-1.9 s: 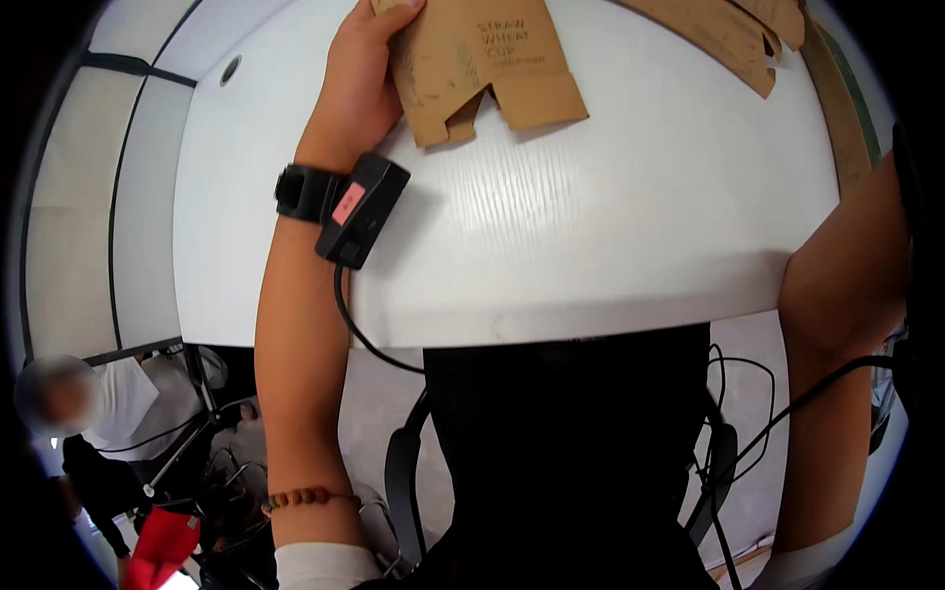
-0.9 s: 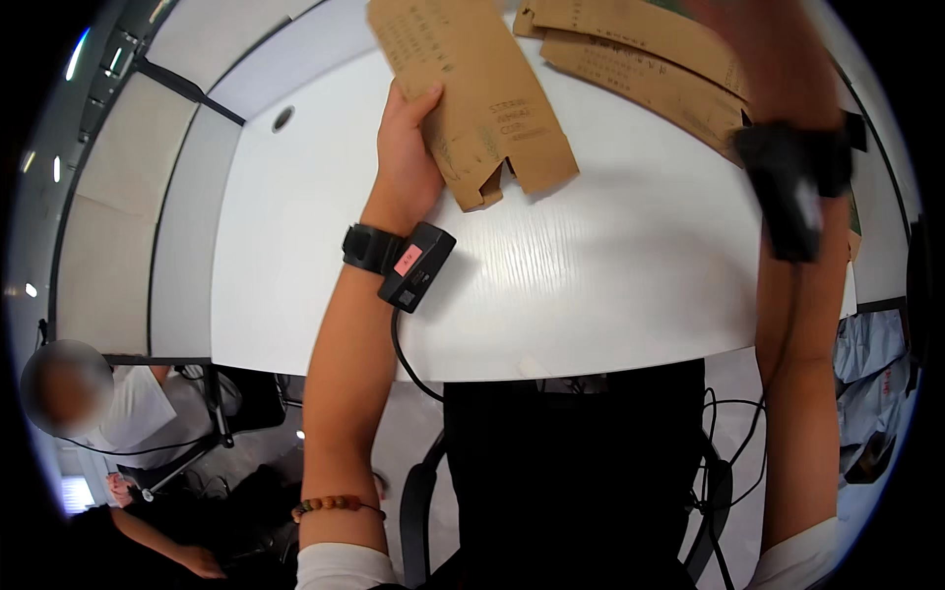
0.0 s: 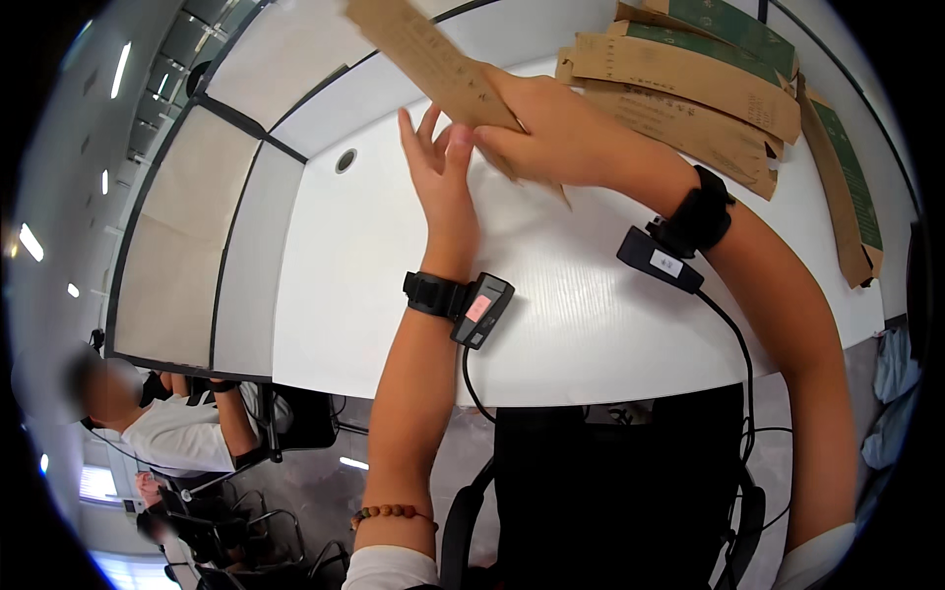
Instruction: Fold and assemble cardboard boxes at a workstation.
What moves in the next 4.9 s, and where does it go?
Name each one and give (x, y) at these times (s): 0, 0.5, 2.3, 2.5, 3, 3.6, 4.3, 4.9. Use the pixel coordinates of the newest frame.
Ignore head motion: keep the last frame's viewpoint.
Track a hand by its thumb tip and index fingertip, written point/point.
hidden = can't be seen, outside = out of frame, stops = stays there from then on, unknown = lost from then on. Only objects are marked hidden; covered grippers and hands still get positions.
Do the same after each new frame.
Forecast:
brown and green cardboard box: (455, 86) (426, 95) (564, 119) (563, 122) (525, 143) (423, 88) (565, 150) (551, 119)
left hand: (465, 123)/(427, 105) (497, 129)/(478, 114) (526, 165)/(534, 109) (536, 146)/(542, 105) (477, 110)/(528, 111) (474, 135)/(390, 83) (560, 197)/(557, 131) (531, 150)/(555, 145)
right hand: (488, 144)/(458, 104) (506, 155)/(505, 71) (573, 114)/(570, 90) (580, 110)/(565, 108) (549, 164)/(546, 118) (582, 101)/(559, 92) (561, 115)/(549, 91) (553, 161)/(555, 88)

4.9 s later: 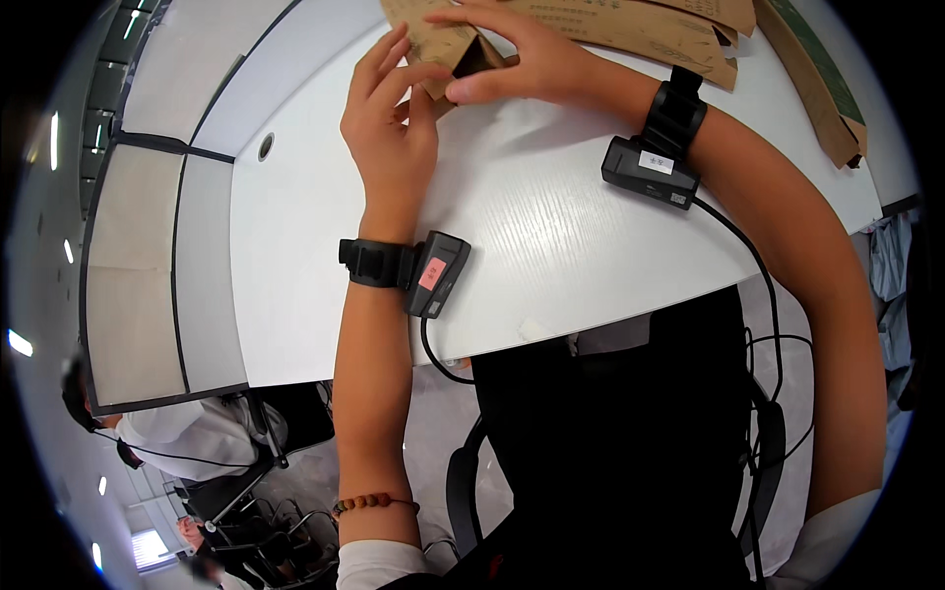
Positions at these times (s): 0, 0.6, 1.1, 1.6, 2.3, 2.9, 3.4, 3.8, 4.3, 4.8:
brown and green cardboard box: (440, 41) (418, 35) (425, 39) (423, 40) (423, 45) (432, 43) (429, 54) stops
left hand: (424, 78)/(447, 65) (442, 80)/(426, 63) (436, 88)/(444, 64) (432, 90)/(440, 61) (423, 68)/(427, 53) (453, 109)/(457, 78) (448, 98)/(427, 75) (453, 93)/(423, 73) (448, 88)/(424, 85) (440, 85)/(423, 78)
right hand: (454, 84)/(443, 13) (463, 68)/(425, 18) (469, 61)/(425, 34) (470, 66)/(426, 43) (467, 70)/(426, 45) (456, 70)/(425, 29) (455, 79)/(424, 32) (457, 83)/(426, 32) (464, 91)/(423, 35) (470, 82)/(425, 35)

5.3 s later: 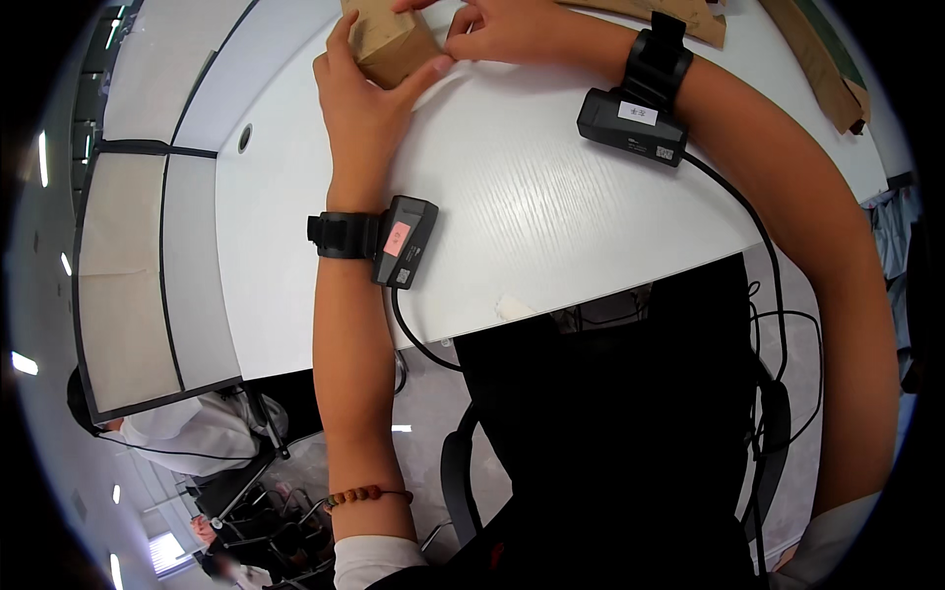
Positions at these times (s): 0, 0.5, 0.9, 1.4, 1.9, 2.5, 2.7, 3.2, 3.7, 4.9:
brown and green cardboard box: (387, 32) (335, 35) (280, 149) (250, 272) (224, 188) hidden hidden hidden (211, 187) (211, 187)
brown and green cardboard box: outside outside outside outside outside outside outside outside (382, 51) (398, 8)
left hand: (446, 60)/(358, 19) (348, 74)/(289, 82) (278, 210)/(236, 210) (265, 336)/(230, 338) (212, 228)/(206, 224) outside outside unknown
right hand: (443, 49)/(400, 4) (445, 41)/(420, 35) (438, 31)/(424, 37) (445, 22)/(431, 32) (444, 36)/(435, 45) (426, 38)/(430, 46) (420, 44)/(412, 45) outside (398, 53)/(415, 18) (460, 25)/outside

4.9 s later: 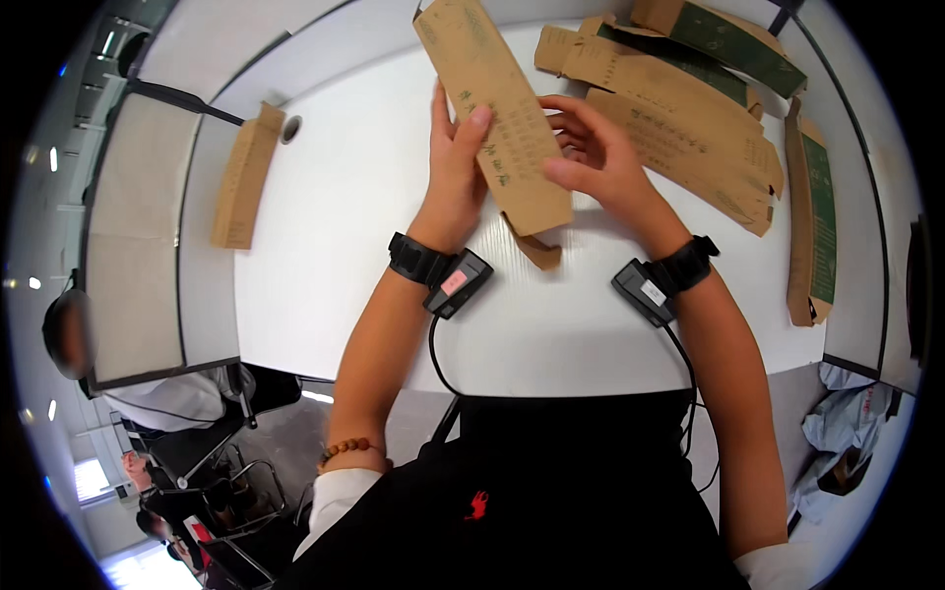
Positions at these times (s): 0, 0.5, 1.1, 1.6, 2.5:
brown and green cardboard box: (495, 118) (473, 125) (519, 91) (494, 102) (506, 127)
left hand: (490, 107)/(461, 78) (432, 130)/(415, 62) (540, 184)/(506, 106) (513, 161)/(514, 137) (509, 160)/(511, 148)
right hand: (542, 167)/(533, 103) (548, 156)/(549, 62) (534, 166)/(525, 94) (554, 174)/(518, 110) (552, 154)/(548, 145)

